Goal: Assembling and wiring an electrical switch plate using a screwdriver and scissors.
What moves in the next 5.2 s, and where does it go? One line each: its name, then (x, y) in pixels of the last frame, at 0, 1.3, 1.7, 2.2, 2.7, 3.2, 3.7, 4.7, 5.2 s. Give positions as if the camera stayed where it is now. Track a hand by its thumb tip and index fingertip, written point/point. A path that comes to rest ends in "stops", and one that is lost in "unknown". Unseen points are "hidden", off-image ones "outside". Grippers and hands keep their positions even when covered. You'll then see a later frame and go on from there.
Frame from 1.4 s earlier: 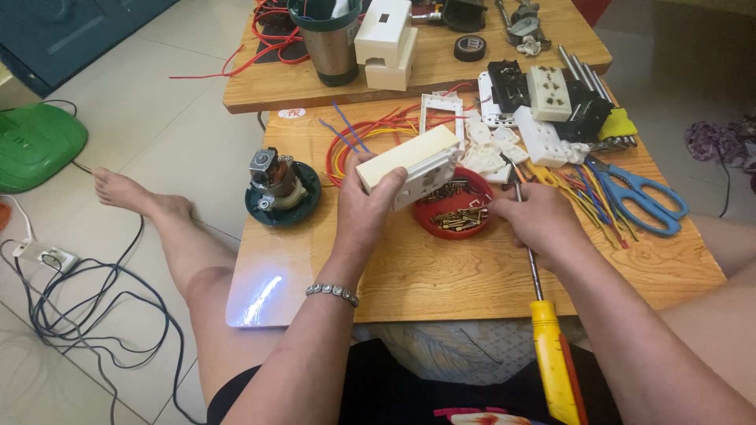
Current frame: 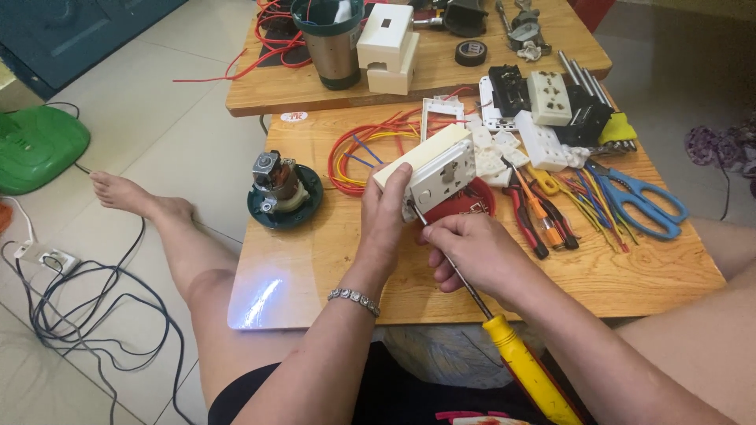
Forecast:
cream socket box with white switch plate and blue wires: (428, 169) (439, 164) (447, 166) (428, 163) (427, 134) (420, 124) (431, 125) (431, 141) (433, 138)
long screwdriver with yellow and red handle: (496, 327) (499, 325) (505, 329) (495, 318) (483, 275) (483, 260) (488, 265) (499, 281) (502, 284)
left hand: (408, 164)/(404, 166) (427, 165)/(416, 169) (437, 176)/(423, 165) (412, 172)/(407, 163) (380, 127)/(400, 132) (372, 125)/(392, 124) (383, 122)/(401, 128) (411, 139)/(412, 141) (420, 143)/(418, 138)
right hand: (431, 233)/(424, 243) (437, 226)/(431, 237) (455, 253)/(455, 262) (514, 361)/(500, 340) (505, 286)/(483, 303) (519, 272)/(468, 269) (494, 295)/(496, 269) (496, 301)/(497, 300) (481, 296)/(479, 285)

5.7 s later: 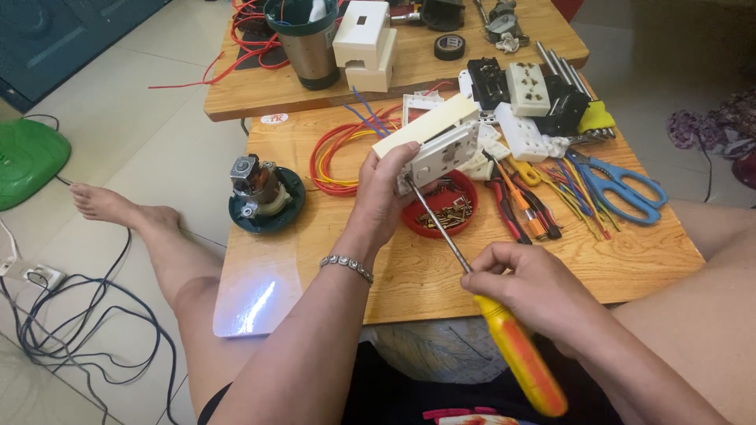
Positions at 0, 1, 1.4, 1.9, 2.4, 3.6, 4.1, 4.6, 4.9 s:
cream socket box with white switch plate and blue wires: (429, 139) (443, 148) (441, 153) (442, 154) (443, 153) (446, 151) (446, 150) (443, 146) (438, 144)
long screwdriver with yellow and red handle: (482, 292) (488, 315) (490, 316) (491, 317) stops
left hand: (416, 139)/(406, 138) (433, 149)/(421, 143) (435, 156)/(421, 146) (435, 159)/(422, 147) (430, 159)/(420, 147) (440, 160)/(428, 149) (440, 157)/(428, 146) (437, 154)/(426, 145) (422, 140)/(420, 141)
right hand: (468, 292)/(469, 289) (443, 259)/(444, 255) (441, 229)/(431, 240) (434, 227)/(431, 228) (422, 209)/(423, 217) (423, 199)/(418, 203) (420, 207)/(423, 204) (409, 203)/(415, 200) (409, 202)/(417, 202)

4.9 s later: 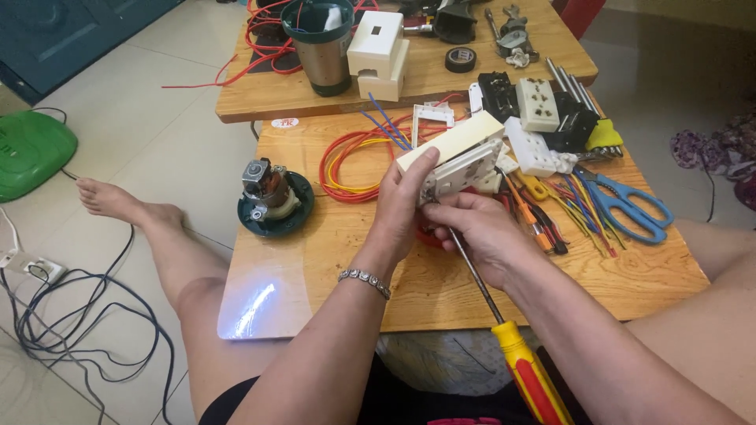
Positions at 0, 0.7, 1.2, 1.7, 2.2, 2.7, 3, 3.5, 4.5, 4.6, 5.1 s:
right hand: (421, 210)/(428, 210) (440, 194)/(448, 200) (439, 227)/(435, 229) (440, 228)/(435, 229) (440, 228)/(435, 229) (441, 221)/(442, 228) (432, 226)/(438, 225) (441, 207)/(429, 219) (426, 207)/(427, 213) (431, 204)/(426, 215) (426, 217)/(433, 214)

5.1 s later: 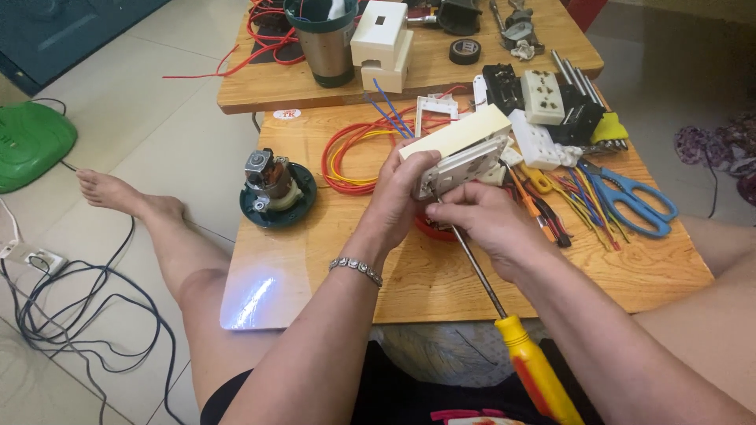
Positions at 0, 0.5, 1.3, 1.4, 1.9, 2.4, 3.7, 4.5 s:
left hand: (439, 150)/(432, 137) (439, 151)/(432, 137) (435, 149)/(428, 138) (442, 151)/(433, 138) (442, 148)/(434, 136) (442, 145)/(434, 131) (450, 155)/(434, 144) (445, 159)/(427, 153)
right hand: (428, 209)/(435, 207) (424, 195)/(422, 209) (429, 198)/(426, 201) (433, 203)/(433, 202) (429, 201)/(435, 202) (434, 189)/(430, 195) (436, 191)/(440, 200) (435, 196)/(440, 199)

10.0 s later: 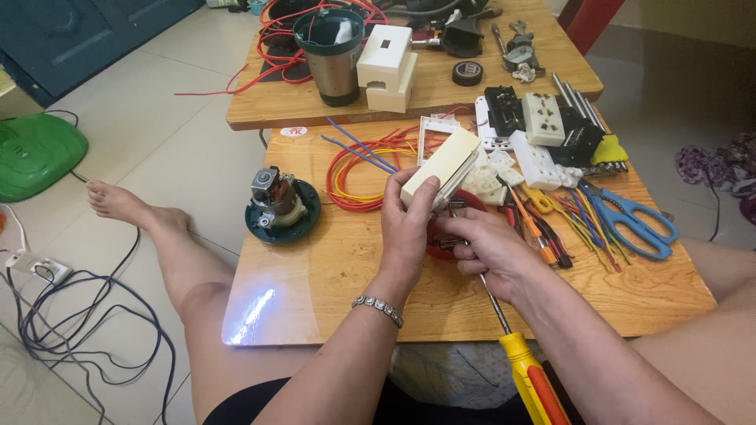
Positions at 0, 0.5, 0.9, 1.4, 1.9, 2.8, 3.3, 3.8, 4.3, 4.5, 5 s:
cream socket box with white switch plate and blue wires: (443, 169) (442, 167) (442, 167) (442, 167) (446, 168) (409, 166) (411, 167) (465, 176) (461, 173) (461, 173) (467, 174)
long screwdriver with yellow and red handle: (513, 341) (512, 341) (511, 341) (511, 341) (516, 338) (528, 335) stops
small metal screw: (455, 205) (455, 204) (454, 205) (453, 205) (455, 206) (472, 224) hidden hidden hidden hidden hidden
left hand: (439, 176)/(424, 170) (441, 179)/(427, 171) (439, 175)/(424, 169) (444, 179)/(428, 171) (445, 180)/(429, 172) (396, 169)/(389, 167) (396, 169)/(389, 167) (452, 188)/(443, 176) (451, 182)/(442, 171) (450, 179)/(443, 168) (459, 186)/(451, 169)
right hand: (438, 222)/(441, 222) (438, 212)/(436, 222) (437, 218)/(437, 221) (440, 213)/(437, 221) (443, 225)/(446, 225) (478, 236)/(479, 235) (469, 232)/(468, 233) (481, 181)/(466, 206) (473, 190)/(466, 206) (477, 178)/(455, 199) (476, 179)/(457, 201)

